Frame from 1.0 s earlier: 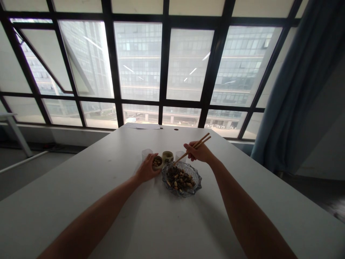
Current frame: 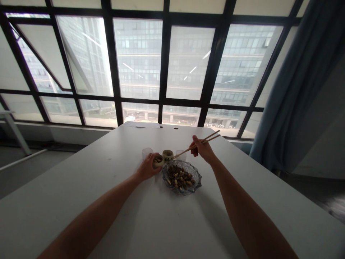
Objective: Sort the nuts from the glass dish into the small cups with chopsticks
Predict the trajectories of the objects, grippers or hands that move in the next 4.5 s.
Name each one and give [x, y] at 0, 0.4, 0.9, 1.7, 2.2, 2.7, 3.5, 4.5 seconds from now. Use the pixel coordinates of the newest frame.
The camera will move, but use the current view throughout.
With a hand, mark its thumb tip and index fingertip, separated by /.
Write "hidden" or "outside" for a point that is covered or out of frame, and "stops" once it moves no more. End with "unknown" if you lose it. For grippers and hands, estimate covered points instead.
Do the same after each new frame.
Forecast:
pair of wooden chopsticks: [197, 145] [188, 156] [189, 159] [193, 148] [193, 149] [190, 152] [194, 147] [192, 148]
right hand: [193, 136]/[191, 148] [176, 154]/[185, 162] [177, 158]/[187, 166] [183, 142]/[187, 152] [181, 146]/[186, 155] [179, 150]/[185, 158] [185, 139]/[188, 150] [182, 142]/[185, 152]

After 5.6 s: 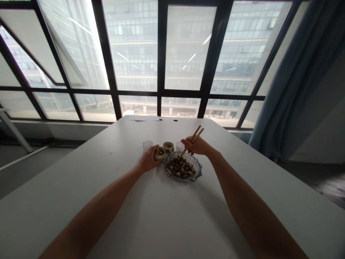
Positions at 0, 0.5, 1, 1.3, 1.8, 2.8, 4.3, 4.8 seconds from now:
pair of wooden chopsticks: [191, 142] [193, 141] [191, 143] [194, 140] [196, 133] [192, 144] [195, 143] [200, 139]
left hand: [162, 159]/[159, 146] [159, 153]/[159, 146] [149, 150]/[148, 145] [149, 150]/[148, 147] [151, 148]/[146, 138] [152, 150]/[146, 141] stops
right hand: [179, 141]/[186, 149] [182, 137]/[188, 146] [180, 141]/[187, 149] [183, 135]/[188, 145] [189, 125]/[187, 136] [181, 142]/[187, 150] [186, 137]/[190, 147] [193, 130]/[194, 141]

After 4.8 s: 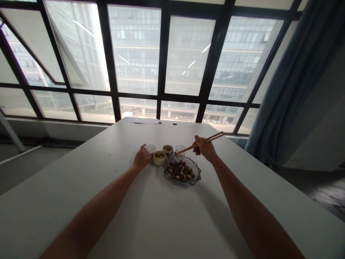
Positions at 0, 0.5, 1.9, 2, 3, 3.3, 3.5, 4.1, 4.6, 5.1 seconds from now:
pair of wooden chopsticks: [199, 143] [176, 138] [206, 160] [206, 159] [204, 160] [202, 164] [200, 166] [202, 163] [204, 159] [201, 173]
right hand: [194, 135]/[193, 145] [167, 131]/[167, 140] [198, 151]/[194, 161] [200, 151]/[196, 160] [195, 153]/[193, 162] [190, 157]/[193, 167] [188, 159]/[191, 168] [190, 157]/[192, 167] [195, 152]/[192, 161] [187, 166]/[188, 170]

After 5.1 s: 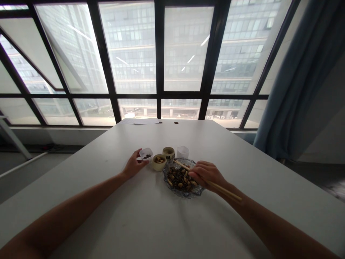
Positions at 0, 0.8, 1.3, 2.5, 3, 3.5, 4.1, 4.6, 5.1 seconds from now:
pair of wooden chopsticks: [207, 181] [201, 159] [182, 146] [197, 160] [202, 154] [198, 160] [205, 153] [213, 151] [201, 152]
right hand: [190, 173]/[191, 177] [188, 148]/[186, 157] [171, 140]/[171, 150] [184, 158]/[191, 170] [187, 149]/[190, 161] [183, 159]/[190, 169] [197, 144]/[199, 153] [201, 141]/[199, 151] [191, 140]/[189, 151]

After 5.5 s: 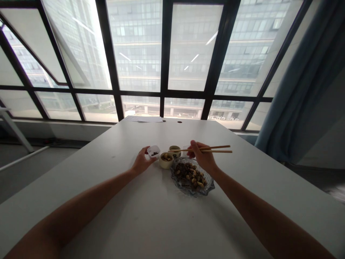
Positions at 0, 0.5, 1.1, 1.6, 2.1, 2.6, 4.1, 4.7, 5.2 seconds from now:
pair of wooden chopsticks: [201, 150] [207, 153] [202, 155] [203, 155] [211, 148] [209, 147] [217, 148] [211, 151] [211, 150]
right hand: [191, 140]/[189, 151] [197, 146]/[197, 157] [192, 148]/[194, 162] [192, 148]/[194, 160] [206, 137]/[204, 148] [203, 134]/[200, 145] [203, 142]/[205, 154] [199, 145]/[201, 156] [197, 146]/[200, 157]

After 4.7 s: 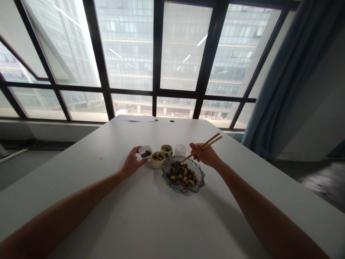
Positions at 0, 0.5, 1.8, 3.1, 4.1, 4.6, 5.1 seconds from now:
pair of wooden chopsticks: [201, 149] [201, 149] [205, 145] [202, 148] [199, 147] [174, 144] [199, 154]
right hand: [189, 143]/[192, 155] [188, 145]/[191, 155] [195, 135]/[191, 147] [189, 143]/[191, 155] [189, 137]/[185, 148] [162, 139]/[164, 149] [188, 146]/[191, 162]

